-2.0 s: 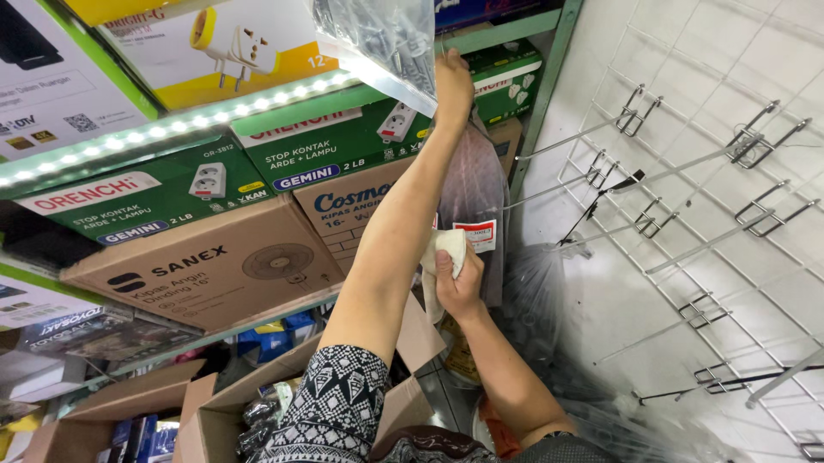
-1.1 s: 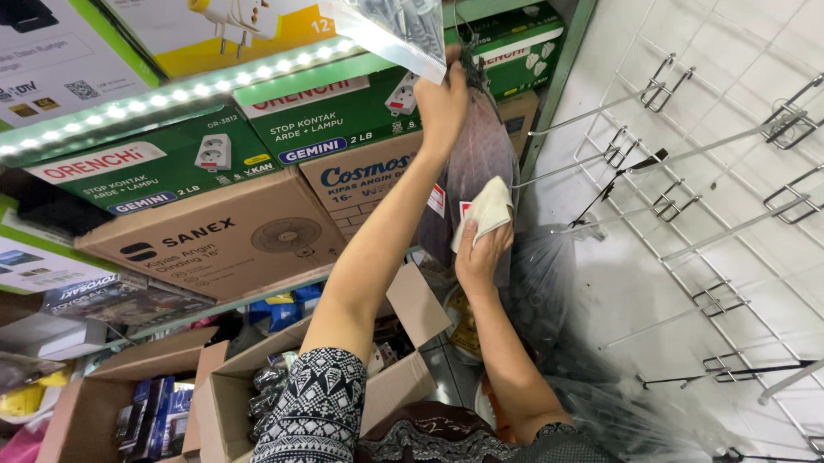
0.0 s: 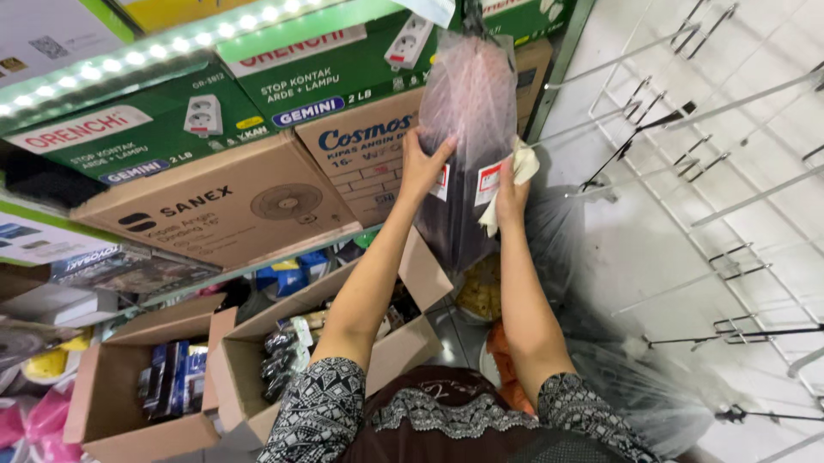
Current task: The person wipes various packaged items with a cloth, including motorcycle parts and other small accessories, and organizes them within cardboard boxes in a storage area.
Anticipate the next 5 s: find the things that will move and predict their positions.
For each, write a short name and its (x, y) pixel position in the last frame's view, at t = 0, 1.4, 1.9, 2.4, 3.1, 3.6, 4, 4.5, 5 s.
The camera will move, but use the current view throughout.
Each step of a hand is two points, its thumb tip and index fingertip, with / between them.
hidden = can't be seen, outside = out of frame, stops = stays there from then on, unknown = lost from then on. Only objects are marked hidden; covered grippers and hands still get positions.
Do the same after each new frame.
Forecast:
pale yellow cloth: (518, 170) (499, 202) (487, 203) (431, 153) (437, 138) (436, 157) (455, 185) (407, 160) (417, 292)
bunch of plastic bags of black strips with red labels: (469, 148) (466, 152) (452, 151) (423, 151) (428, 148) (435, 157) (437, 177) (430, 204) (427, 186)
left hand: (453, 144)/(426, 132) (467, 180)/(471, 164) (430, 182)/(393, 151) (392, 166)/(355, 128) (404, 185)/(363, 139) (411, 193)/(375, 145) (410, 195)/(411, 184) (395, 192)/(414, 179) (418, 204)/(431, 192)
right hand: (508, 162)/(516, 146) (469, 218)/(486, 195) (463, 217)/(477, 196) (401, 184)/(411, 157) (455, 134)/(436, 115) (453, 155)/(434, 140) (452, 203)/(443, 188) (393, 194)/(395, 153) (408, 321)/(412, 289)

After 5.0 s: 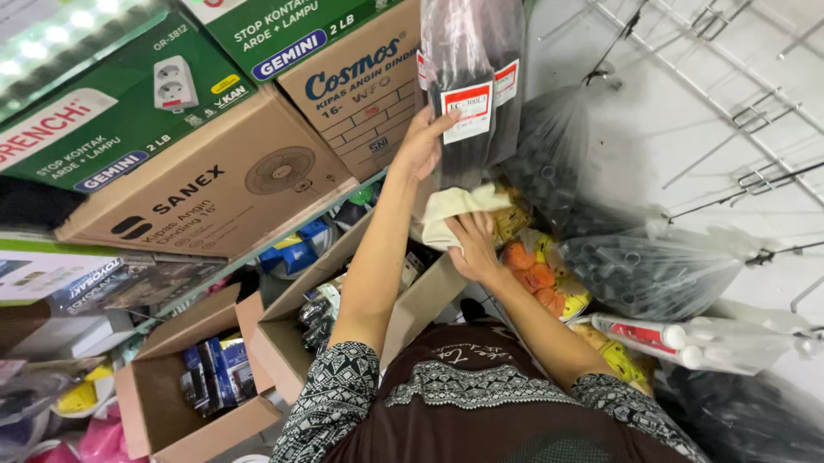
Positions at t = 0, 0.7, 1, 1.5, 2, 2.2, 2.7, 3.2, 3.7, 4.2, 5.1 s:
pale yellow cloth: (458, 211) (542, 139) (528, 33) (537, 139) (546, 166) (590, 175) (487, 283) (366, 350) (315, 338) (325, 323) (321, 337)
bunch of plastic bags of black strips with red labels: (469, 84) (491, 89) (483, 86) (504, 75) (529, 92) (535, 103) (492, 210) hidden hidden hidden hidden
small packet of black parts with green-white header: hidden hidden hidden hidden hidden hidden hidden hidden (258, 328) (258, 328) (282, 326)
left hand: (453, 111)/(461, 98) (451, 110)/(454, 102) (447, 102)/(456, 101) (464, 111)/(439, 120) (500, 150)/(491, 153) (506, 174)/(487, 174) (416, 279)/(454, 267) (320, 337)/(323, 317) (311, 328)/(317, 318) (315, 322)/(318, 308) (288, 330)/(272, 313)
right hand: (454, 242)/(454, 209) (526, 165)/(538, 130) (513, 75)/(523, 28) (516, 173)/(521, 141) (545, 173)/(550, 151) (610, 186)/(597, 159) (539, 289)/(504, 259) (403, 363)/(381, 332) (308, 370)/(315, 337) (328, 330)/(331, 313) (337, 327)/(326, 307)

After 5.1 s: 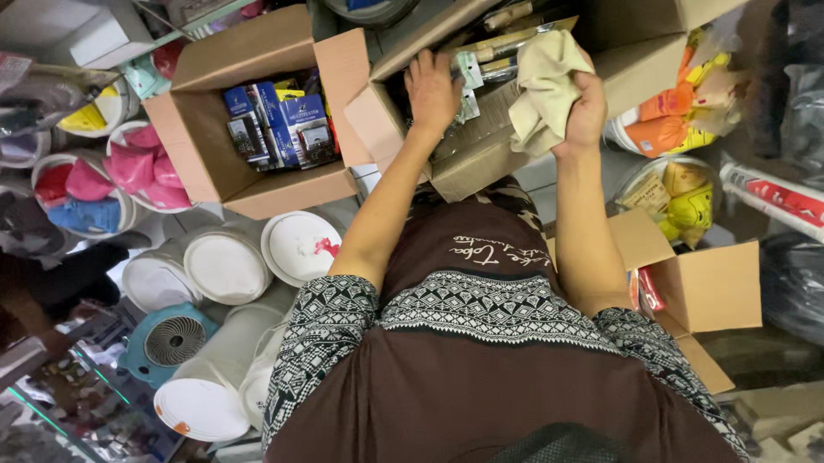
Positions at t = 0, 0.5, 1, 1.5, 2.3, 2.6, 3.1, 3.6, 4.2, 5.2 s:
pale yellow cloth: (546, 87) (554, 88) (486, 44) (564, 31) (579, 53) (538, 45) (573, 55) (534, 48) (583, 37) (642, 158)
small packet of black parts with green-white header: (451, 77) (444, 86) (477, 103) (509, 90) (497, 80) (507, 87) (526, 57) (505, 89) (524, 83) (619, 90)
left hand: (461, 83)/(445, 54) (445, 57)/(440, 50) (476, 63)/(493, 62) (498, 62)/(526, 84) (489, 54)/(513, 58) (498, 57)/(519, 47) (510, 65)/(517, 46) (504, 73)/(518, 60) (520, 57)/(544, 59) (619, 62)/(639, 62)
right hand: (582, 73)/(565, 43) (603, 80)/(574, 53) (496, 82)/(495, 34) (573, 67)/(562, 30) (618, 48)/(591, 19) (540, 61)/(544, 40) (579, 67)/(592, 42) (525, 109)/(535, 67) (557, 104)/(574, 59) (635, 156)/(665, 99)

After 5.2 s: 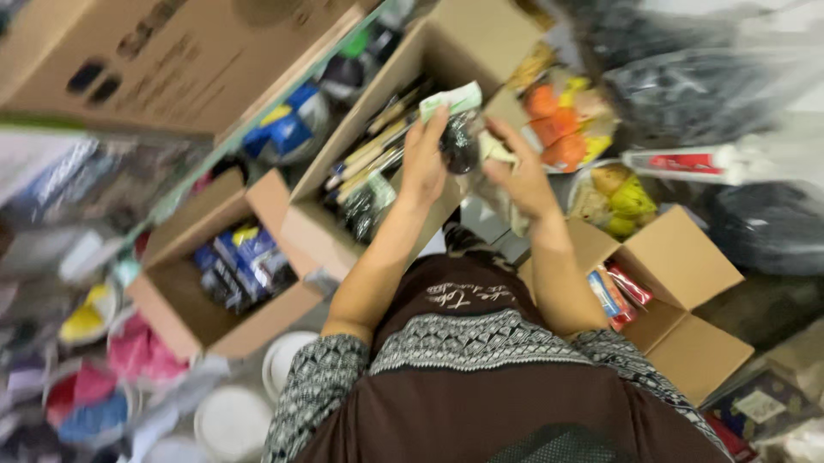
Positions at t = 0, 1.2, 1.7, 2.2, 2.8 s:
pale yellow cloth: (496, 167) outside outside outside outside
small packet of black parts with green-white header: (457, 129) outside outside outside outside
left hand: (441, 111)/(458, 106) outside outside outside outside
right hand: (487, 168)/(489, 121) outside outside outside outside

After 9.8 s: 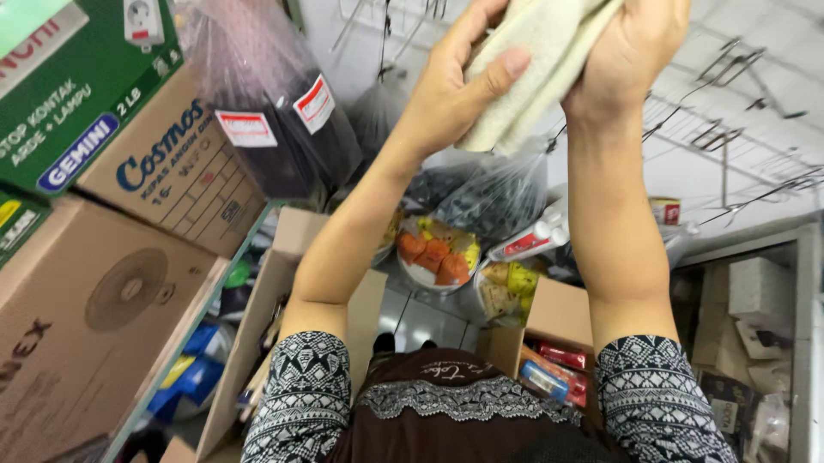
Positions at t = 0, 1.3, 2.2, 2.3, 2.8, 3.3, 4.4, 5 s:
pale yellow cloth: (538, 67) (305, 373) (260, 409) (278, 402) (263, 405) (167, 439) (371, 349) (444, 169)
small packet of black parts with green-white header: hidden outside (200, 451) (207, 446) outside (201, 404) (312, 365) (368, 150)
left hand: (518, 60)/(522, 10) (308, 386)/(287, 354) (205, 446)/(199, 431) (210, 447)/(202, 432) (218, 445)/(209, 431) (219, 393)/(234, 377) (329, 335)/(323, 314) (408, 135)/(409, 112)

